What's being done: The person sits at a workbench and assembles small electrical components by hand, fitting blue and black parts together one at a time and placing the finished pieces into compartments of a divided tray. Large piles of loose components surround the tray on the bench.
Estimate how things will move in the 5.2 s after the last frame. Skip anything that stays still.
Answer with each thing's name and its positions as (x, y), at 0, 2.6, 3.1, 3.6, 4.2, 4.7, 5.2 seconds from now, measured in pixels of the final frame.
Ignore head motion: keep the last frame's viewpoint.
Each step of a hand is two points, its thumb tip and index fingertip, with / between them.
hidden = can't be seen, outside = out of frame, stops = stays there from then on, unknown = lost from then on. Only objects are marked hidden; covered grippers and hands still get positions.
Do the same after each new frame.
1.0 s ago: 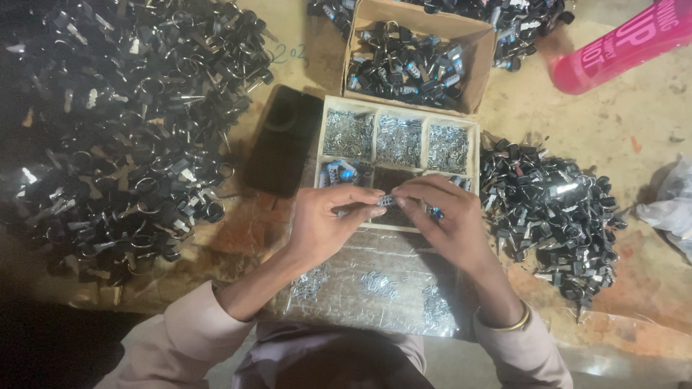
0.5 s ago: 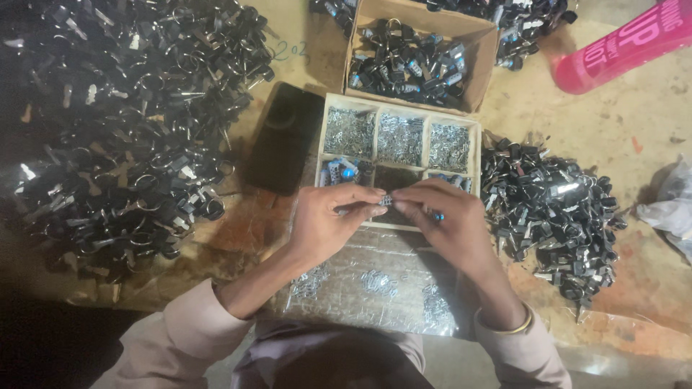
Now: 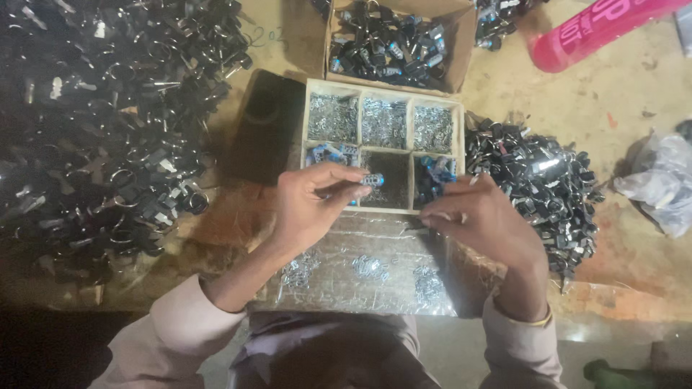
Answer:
small grey slotted cylinder with blue cap: (372, 179) (333, 307) (326, 309) (348, 305) (349, 305) (352, 307) (354, 309)
left hand: (363, 187)/(363, 176) (328, 318)/(322, 305) (321, 320)/(314, 307) (342, 317)/(336, 301) (341, 316)/(337, 303) (344, 318)/(339, 307) (344, 321)/(341, 309)

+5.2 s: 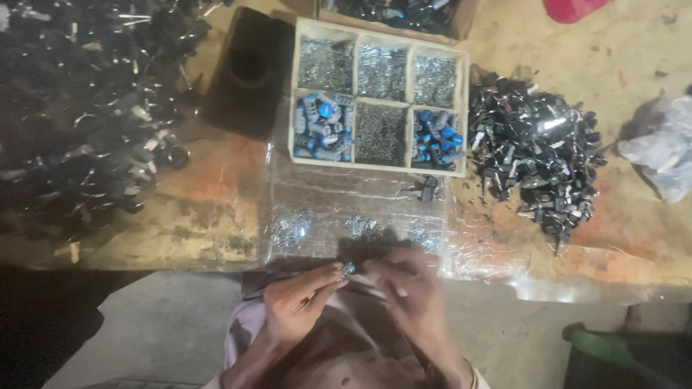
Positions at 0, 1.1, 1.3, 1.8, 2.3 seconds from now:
small grey slotted cylinder with blue cap: (347, 270) (332, 266) stops
right hand: (381, 275)/(377, 258) (386, 289)/(396, 256) (390, 284)/(408, 248) (389, 287)/(390, 278) (360, 277)/(361, 269)

